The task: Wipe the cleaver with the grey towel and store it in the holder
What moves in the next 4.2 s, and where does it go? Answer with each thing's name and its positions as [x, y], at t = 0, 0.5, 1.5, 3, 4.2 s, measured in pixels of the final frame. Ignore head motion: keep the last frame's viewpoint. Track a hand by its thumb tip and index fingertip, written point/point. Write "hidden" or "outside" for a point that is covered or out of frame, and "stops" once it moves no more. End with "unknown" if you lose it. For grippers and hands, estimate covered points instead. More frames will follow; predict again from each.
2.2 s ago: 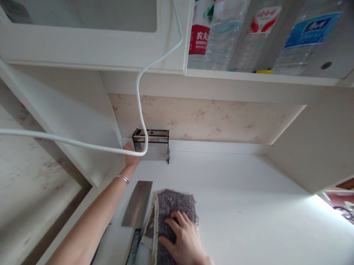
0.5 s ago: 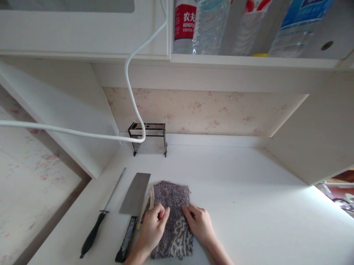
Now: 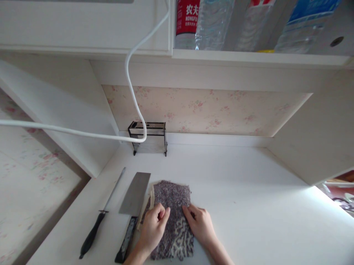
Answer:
black-framed metal knife holder: [148, 138] [148, 138] [147, 138] [181, 138] [188, 140]
left hand: [169, 209]/[161, 220] [168, 209]/[161, 220] [167, 207]/[161, 218] [169, 208]/[164, 218] [130, 234]/[131, 224]
right hand: [185, 207]/[188, 220] [184, 207]/[188, 220] [163, 141]/[163, 137] [194, 135]/[198, 118] [189, 226]/[168, 215]

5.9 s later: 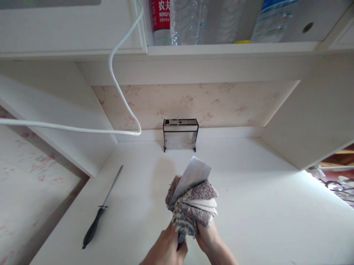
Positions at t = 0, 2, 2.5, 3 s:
steel cleaver with black handle: [187, 185] [184, 193] [186, 210] [182, 208]
grey patterned towel: [194, 204] [200, 198] [208, 183] [246, 187]
left hand: [182, 240]/[187, 229] [171, 216]/[175, 226] [174, 224]/[174, 240] [170, 232]/[169, 236]
right hand: [186, 208]/[186, 196] [193, 199]/[195, 191] [204, 179]/[205, 176] [248, 182]/[245, 177]

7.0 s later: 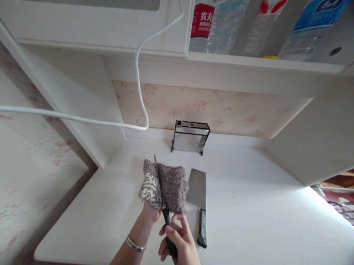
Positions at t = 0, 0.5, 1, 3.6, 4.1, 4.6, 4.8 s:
grey patterned towel: hidden [160, 168] [144, 164] [175, 211] [236, 201] [245, 209] [245, 209]
honing steel with black handle: [164, 207] [168, 208] [193, 209] hidden [174, 207] stops
right hand: [168, 223]/[169, 226] [180, 221]/[171, 240] [203, 228]/[198, 218] [203, 196]/[197, 184] [254, 196]/[256, 184] [263, 219]/[269, 212] [225, 225]/[213, 218]

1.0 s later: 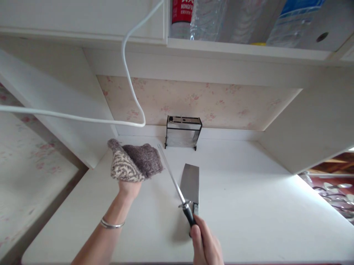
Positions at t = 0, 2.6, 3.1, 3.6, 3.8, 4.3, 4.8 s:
steel cleaver with black handle: [191, 189] [191, 189] [191, 189] [191, 189] [191, 189] [192, 189] [209, 148]
grey patterned towel: [134, 162] [167, 207] [226, 193] [239, 203] stops
honing steel with black handle: [184, 204] hidden [168, 203] stops
right hand: [193, 222]/[189, 213] [193, 191]/[188, 180] [243, 188]/[246, 176] [253, 209]/[258, 201] [216, 217]/[205, 211] [209, 218]/[197, 216] [221, 151]/[221, 146]

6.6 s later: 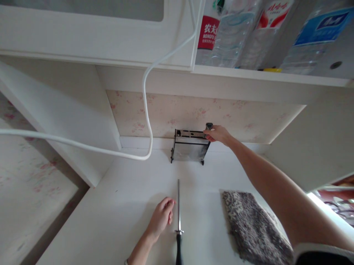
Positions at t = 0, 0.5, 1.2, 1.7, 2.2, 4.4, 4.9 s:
steel cleaver with black handle: [207, 132] [262, 136] stops
honing steel with black handle: [179, 231] [179, 227] [193, 114] [194, 109] [199, 109] [245, 136] [245, 136]
black-framed metal knife holder: [190, 146] [190, 146] [190, 146] [190, 146] [190, 146] [206, 149] [231, 149]
left hand: [174, 200]/[176, 204] [180, 240]/[185, 241] [197, 112]/[189, 108] [197, 105]/[189, 105] [201, 103]/[194, 102] [192, 144]/[193, 146] [217, 144]/[217, 144]
right hand: [203, 132]/[206, 132] [223, 191]/[219, 191] [227, 194]/[222, 194] stops

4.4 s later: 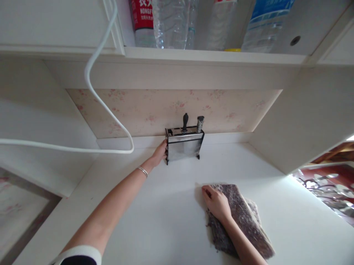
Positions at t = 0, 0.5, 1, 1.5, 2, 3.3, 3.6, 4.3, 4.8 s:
black-framed metal knife holder: [184, 144] [210, 141] [213, 142] stops
left hand: [169, 140]/[172, 142] [196, 137]/[197, 138] [193, 151]/[193, 152] [157, 212]/[156, 209] [153, 215]/[153, 210] [154, 214]/[152, 211] [154, 213]/[152, 210] [155, 211]/[152, 209] [155, 213]/[155, 212]
right hand: [204, 190]/[201, 190] [204, 189]/[201, 189] [204, 189]/[201, 189] [204, 185]/[203, 189] [175, 205]/[171, 207] [174, 206]/[171, 209] stops

